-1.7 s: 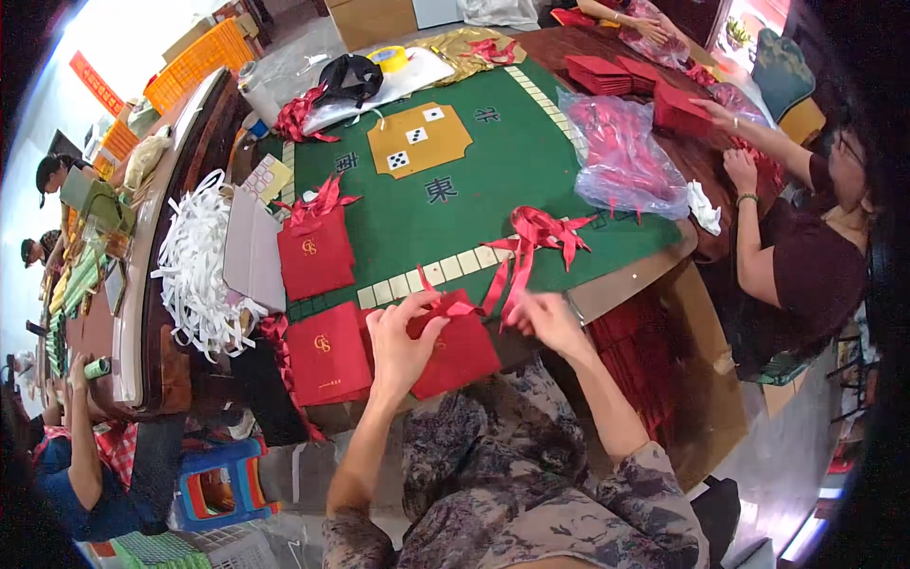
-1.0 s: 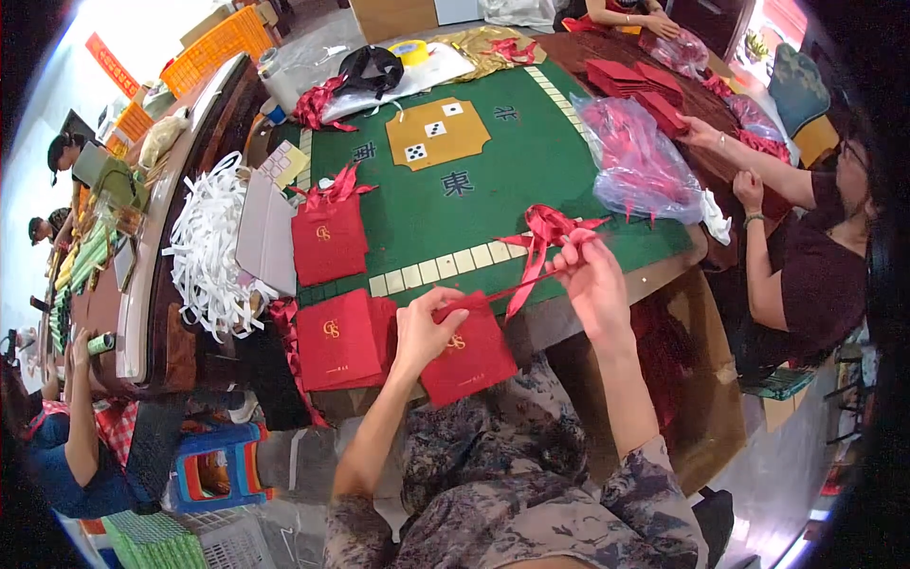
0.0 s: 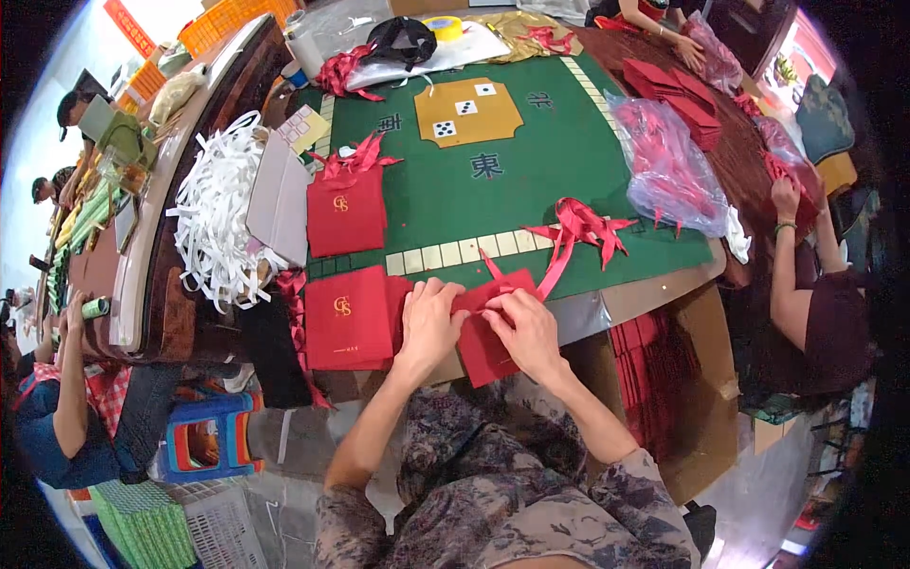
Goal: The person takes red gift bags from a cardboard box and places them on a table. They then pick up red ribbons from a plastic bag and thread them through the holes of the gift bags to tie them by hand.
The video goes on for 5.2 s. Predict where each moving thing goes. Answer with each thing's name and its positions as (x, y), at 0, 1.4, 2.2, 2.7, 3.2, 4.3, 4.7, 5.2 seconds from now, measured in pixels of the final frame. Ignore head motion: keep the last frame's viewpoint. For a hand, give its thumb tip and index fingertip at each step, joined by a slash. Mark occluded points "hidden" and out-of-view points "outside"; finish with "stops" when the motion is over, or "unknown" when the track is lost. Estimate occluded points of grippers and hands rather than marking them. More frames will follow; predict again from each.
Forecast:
red satin ribbon: (498, 284) (497, 289) (504, 281) (495, 309) (492, 309) (511, 282) stops
left hand: (463, 313)/(459, 292) (463, 304)/(463, 299) (464, 306)/(464, 292) (471, 310)/(478, 304) (465, 301)/(472, 295) (490, 278)/(479, 278) (490, 272)/(484, 272) (487, 275)/(482, 268)
right hand: (490, 315)/(496, 309) (482, 318)/(492, 317) (479, 315)/(485, 308) (487, 293)/(493, 286) (475, 286)/(482, 292) (507, 257)/(507, 258) (500, 261)/(495, 256) (506, 261)/(501, 262)

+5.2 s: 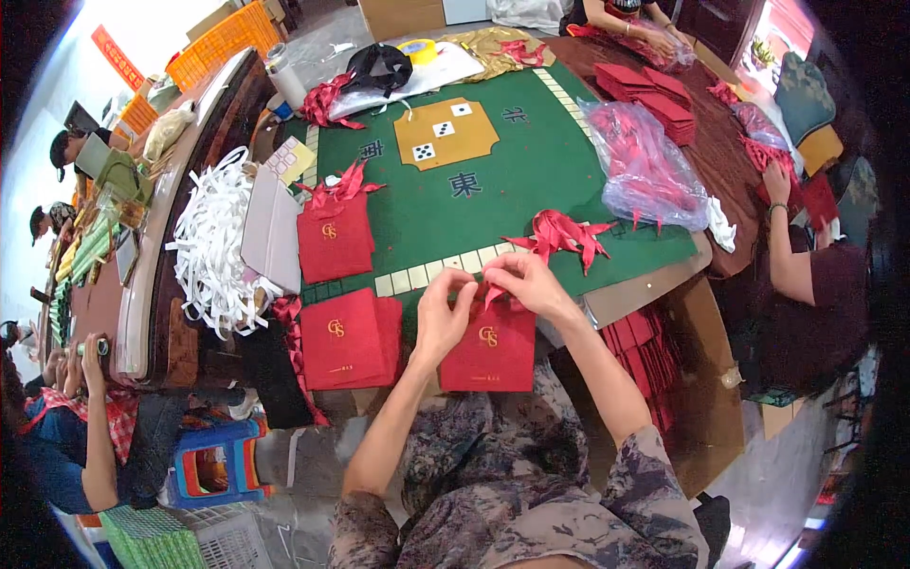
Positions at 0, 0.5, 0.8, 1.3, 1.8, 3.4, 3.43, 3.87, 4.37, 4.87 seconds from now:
red gift bag with gold logo: (486, 349) (488, 357) (473, 357) (456, 324) (469, 346) (480, 363) (480, 363) (484, 359) (481, 361) (476, 363)
red satin ribbon: (493, 293) (499, 275) (487, 272) (446, 270) (466, 259) (476, 295) (476, 295) (479, 300) (486, 298) (488, 306)
red satin ribbon: (545, 252) (545, 252) (545, 252) (534, 282) (542, 281) (542, 278) (542, 278) (544, 262) (539, 266) (525, 334)
left hand: (470, 290)/(465, 284) (487, 355)/(469, 314) (463, 353)/(443, 311) (475, 352)/(464, 318) (486, 326)/(484, 294) (473, 332)/(478, 322) (473, 332)/(477, 321) (480, 340)/(476, 328) (487, 340)/(490, 335) (484, 339)/(474, 331)
right hand: (486, 276)/(482, 277) (503, 234)/(501, 237) (498, 232)/(493, 227) (531, 325)/(525, 318) (527, 333)/(532, 324) (495, 334)/(504, 328) (495, 335)/(503, 329) (500, 317)/(508, 313) (501, 332)/(496, 326) (503, 283)/(502, 280)

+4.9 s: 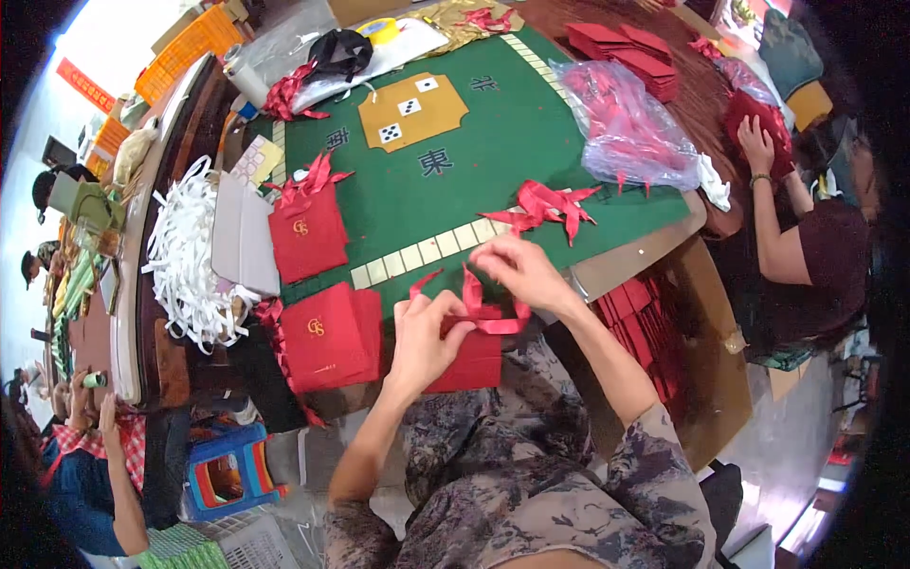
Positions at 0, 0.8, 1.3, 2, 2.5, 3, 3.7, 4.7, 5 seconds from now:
red gift bag with gold logo: (464, 349) (470, 338) (466, 343) (476, 339) (480, 339) (472, 335) (471, 340) (468, 340) (473, 351)
red satin ribbon: (471, 289) (466, 261) (468, 263) (469, 264) (466, 261) (469, 258) hidden (437, 272) hidden
red satin ribbon: (500, 324) (513, 286) (508, 290) (511, 286) (510, 287) (520, 279) (498, 338) (487, 339) (481, 351)
left hand: (470, 323)/(459, 315) (425, 311)/(418, 293) (434, 317)/(427, 307) (434, 313)/(433, 310) (436, 316)/(435, 309) (444, 320)/(439, 305) (442, 320)/(445, 311) (437, 302)/(432, 297) (442, 318)/(438, 310)
right hand: (485, 263)/(485, 259) (512, 238)/(515, 232) (456, 324)/(457, 314) (465, 324)/(465, 316) (457, 322)/(463, 317) (457, 314)/(460, 304) (459, 310)/(462, 309) (444, 291)/(450, 294) (451, 255)/(455, 265)

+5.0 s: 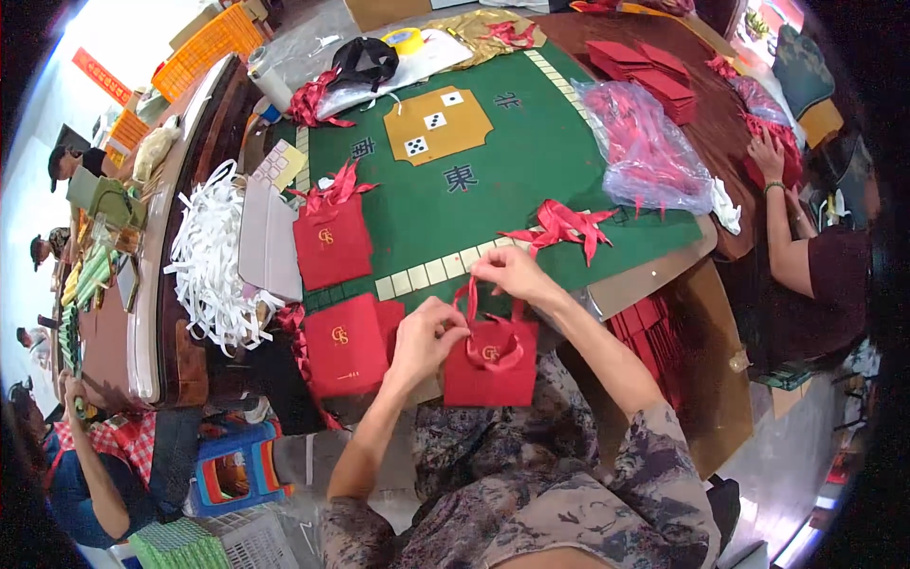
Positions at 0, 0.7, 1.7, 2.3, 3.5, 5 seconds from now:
red gift bag with gold logo: (489, 363) (485, 362) (487, 354) (485, 338) (329, 247) (329, 247)
red gift bag with gold logo: (346, 344) (346, 344) (346, 344) (346, 344) (342, 347) (487, 356)
red satin ribbon: (496, 363) (489, 356) (490, 350) (496, 253) (337, 189) (337, 189)
left hand: (461, 330)/(457, 323) (469, 290)/(460, 280) (470, 293)/(462, 277) (474, 360)/(454, 316) (343, 312)/(332, 290) (481, 313)/(481, 308)
right hand: (472, 270)/(475, 279) (485, 293)/(489, 284) (487, 277)/(485, 278) (487, 206)/(485, 210) (548, 294)/(542, 281) (505, 326)/(511, 320)

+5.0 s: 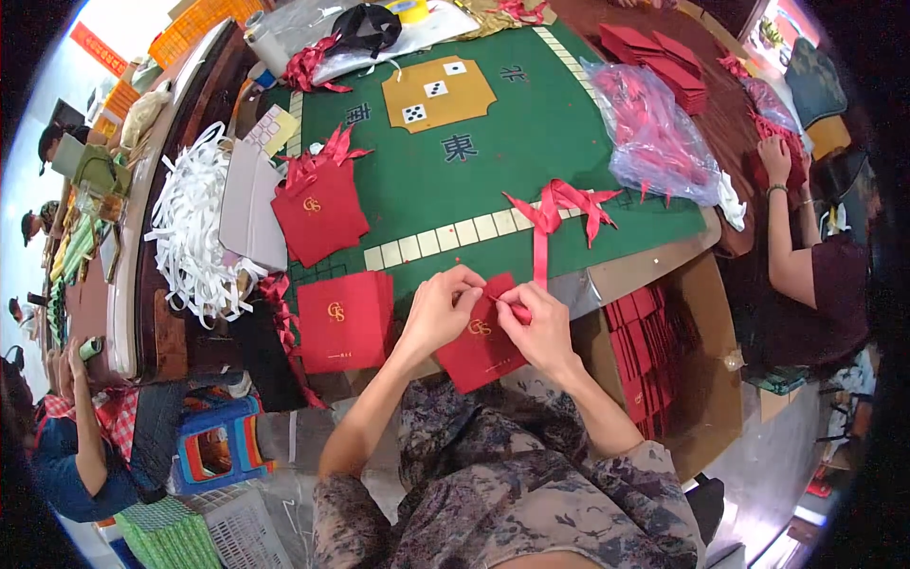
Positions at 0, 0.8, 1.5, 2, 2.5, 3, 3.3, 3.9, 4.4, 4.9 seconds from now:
red satin ribbon: (540, 259) (537, 254) (534, 249) (524, 305) (512, 283) (477, 272) (481, 271) (490, 283) (490, 279) (473, 316)
left hand: (476, 290)/(476, 285) (484, 300)/(487, 294) (489, 308)/(489, 300) (493, 313)/(489, 306) (471, 281)/(464, 266) (440, 306)/(434, 284) (442, 303)/(436, 289) (445, 302)/(446, 298) (455, 308)/(458, 306) (450, 321)/(447, 307)
right hand: (501, 305)/(508, 299) (495, 303)/(506, 298) (501, 294)/(508, 290) (489, 262)/(488, 268) (525, 212)/(538, 210) (484, 298)/(491, 290) (467, 309)/(472, 301) (469, 318)/(479, 315) (466, 318)/(480, 312) (469, 298)/(476, 290)

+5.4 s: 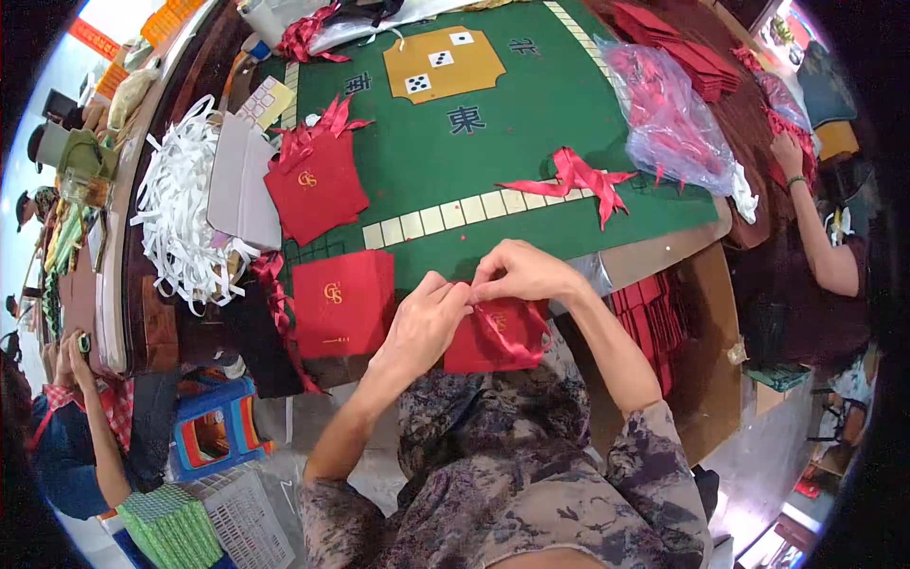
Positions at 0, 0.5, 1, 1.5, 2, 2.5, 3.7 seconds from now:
red gift bag with gold logo: (492, 331) (492, 335) (492, 336) (492, 332) (503, 302) (492, 331) (474, 280)
red satin ribbon: (509, 341) (494, 336) (487, 328) (487, 328) (506, 301) (503, 251) (466, 209)
left hand: (470, 310)/(469, 301) (461, 305)/(456, 293) (469, 262)/(449, 259) (475, 262)/(466, 262) (484, 306)/(462, 264) (479, 349)/(465, 296) (469, 287)/(464, 261)
right hand: (478, 296)/(478, 293) (493, 239)/(505, 241) (492, 252)/(498, 250) (483, 249)/(479, 246) (519, 220)/(513, 222) (503, 199)/(501, 197) (517, 190)/(520, 177)

